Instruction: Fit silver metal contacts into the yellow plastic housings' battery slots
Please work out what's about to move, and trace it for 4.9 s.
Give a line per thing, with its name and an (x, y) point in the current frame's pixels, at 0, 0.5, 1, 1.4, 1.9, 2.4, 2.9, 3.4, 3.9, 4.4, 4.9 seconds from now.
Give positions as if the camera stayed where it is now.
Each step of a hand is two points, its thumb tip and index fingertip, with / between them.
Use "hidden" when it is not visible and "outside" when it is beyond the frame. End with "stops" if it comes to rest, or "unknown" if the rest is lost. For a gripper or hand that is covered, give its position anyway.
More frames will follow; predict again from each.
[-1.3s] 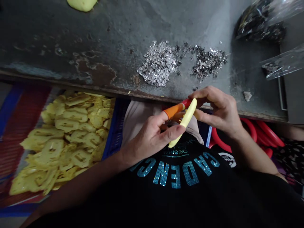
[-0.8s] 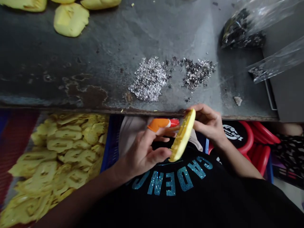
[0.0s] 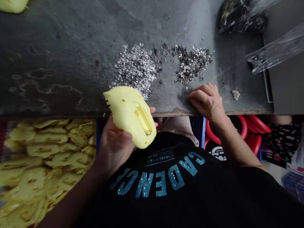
yellow plastic housing: (132, 117) (148, 119) (144, 121) (130, 121) (118, 126) (132, 124) (143, 137) (150, 146) (159, 161) (161, 158) (159, 156)
silver metal contact: hidden hidden hidden hidden hidden hidden (156, 131) (164, 134) (170, 148) (165, 162) (168, 144)
left hand: (120, 129)/(141, 103) (137, 122)/(156, 110) (128, 124)/(151, 110) (101, 123)/(139, 108) (80, 134)/(129, 112) (100, 124)/(146, 111) (128, 130)/(156, 126) (132, 146)/(165, 130) (144, 163)/(175, 138) (147, 162)/(173, 125) (141, 153)/(173, 137)
right hand: (189, 97)/(187, 99) (196, 101)/(191, 103) (194, 102)/(190, 101) (181, 87)/(178, 87) (173, 93)/(170, 96) (170, 94)/(171, 95) (158, 132)/(155, 135) (163, 141)/(166, 134) (173, 153)/(169, 150) (165, 183)/(169, 157) (177, 145)/(171, 148)

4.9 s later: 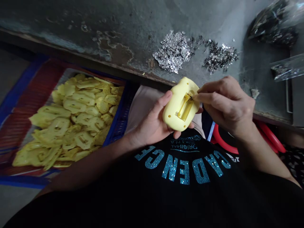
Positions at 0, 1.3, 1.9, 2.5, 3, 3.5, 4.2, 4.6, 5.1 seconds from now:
yellow plastic housing: (182, 104) (186, 102) (139, 78) (167, 88) (187, 98) (188, 102) (189, 102) (188, 103) (190, 107)
silver metal contact: hidden hidden hidden (196, 74) (192, 91) (192, 93) (200, 91) (192, 97) (198, 96)
left hand: (175, 87)/(195, 97) (184, 117)/(186, 103) (123, 79)/(141, 71) (164, 84)/(172, 83) (181, 91)/(191, 91) (185, 99)/(190, 86) (183, 96)/(192, 97) (187, 104)/(187, 96) (183, 98)/(196, 101)
right hand: (199, 100)/(194, 101) (188, 104)/(195, 80) (178, 73)/(179, 76) (198, 76)/(199, 79) (189, 91)/(191, 91) (192, 92)/(192, 96) (200, 93)/(197, 93) (192, 97)/(196, 101) (198, 97)/(201, 97)

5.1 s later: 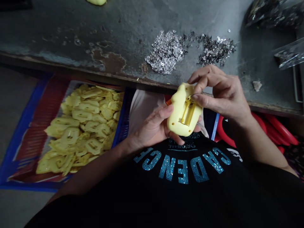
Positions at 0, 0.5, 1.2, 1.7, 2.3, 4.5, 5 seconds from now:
yellow plastic housing: (185, 110) (186, 109) (186, 106) (166, 94) hidden (54, 112) (54, 112)
yellow plastic housing: (96, 2) (96, 2) (96, 2) (96, 2) outside (156, 141) (158, 103)
silver metal contact: hidden hidden hidden hidden hidden (190, 85) (172, 80)
left hand: (175, 102)/(192, 101) (176, 103)/(192, 102) (185, 113)/(184, 89) (163, 105)/(169, 97) (78, 125)/(90, 115) (150, 163)/(168, 118) (150, 76)/(176, 86)
right hand: (190, 100)/(195, 99) (188, 103)/(193, 101) (187, 108)/(183, 83) (170, 91)/(160, 66) (91, 6)/(97, 1) (192, 89)/(193, 89) (176, 86)/(171, 84)

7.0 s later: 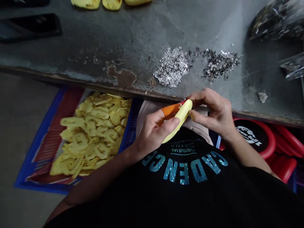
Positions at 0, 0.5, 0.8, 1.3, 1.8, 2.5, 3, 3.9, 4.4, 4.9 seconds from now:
yellow plastic housing: (178, 120) (188, 121) (180, 135) (146, 109) (162, 112) (172, 111) (158, 102) (181, 107) (178, 116) (177, 118)
silver metal contact: hidden hidden hidden hidden hidden (182, 98) (185, 97) (190, 94) (181, 103) (178, 105)
left hand: (178, 117)/(184, 106) (168, 114)/(183, 112) unknown
right hand: (186, 113)/(187, 105) (193, 112)/(196, 101) (177, 128)/(175, 126) (188, 100)/(187, 101) (189, 104)/(188, 105) (183, 99)/(184, 100) (205, 93)/(205, 94) (188, 96)/(192, 92) (177, 107)/(180, 97) (174, 105)/(174, 99)

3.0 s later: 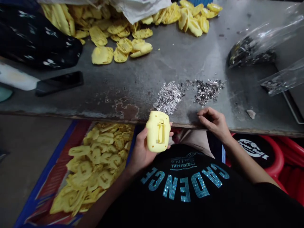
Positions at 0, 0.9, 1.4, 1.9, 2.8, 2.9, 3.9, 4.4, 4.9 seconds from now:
yellow plastic housing: (158, 132) (178, 135) (176, 143) (175, 144) (172, 144) (172, 144) (181, 131) (180, 139) (172, 135)
silver metal contact: (180, 127) (183, 126) (176, 134) (175, 135) hidden hidden hidden hidden hidden
left hand: (148, 126)/(163, 118) (170, 124)/(182, 120) (168, 133)/(181, 126) (167, 133)/(179, 125) (164, 142)/(171, 129) (166, 144)/(171, 130) (173, 131)/(173, 130) (173, 133)/(182, 121) unknown
right hand: (198, 117)/(199, 117) (181, 128)/(184, 123) (173, 138)/(175, 129) (171, 134)/(170, 131) (173, 142)/(169, 125) (174, 141)/(170, 125) (183, 129)/(185, 114) (217, 100)/(215, 100) (211, 99)/(208, 98)

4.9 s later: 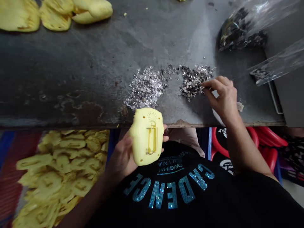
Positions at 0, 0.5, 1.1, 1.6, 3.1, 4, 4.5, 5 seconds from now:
yellow plastic housing: (152, 142) (142, 138) (142, 141) (144, 139) (149, 141) (148, 141) (141, 139) (140, 141)
right hand: (199, 91)/(196, 89) (196, 104)/(193, 103) (192, 103)/(191, 104) (196, 98)/(196, 96) (197, 100)/(194, 100) (177, 87)/(172, 88) (188, 96)/(184, 98) (169, 102)/(170, 104)

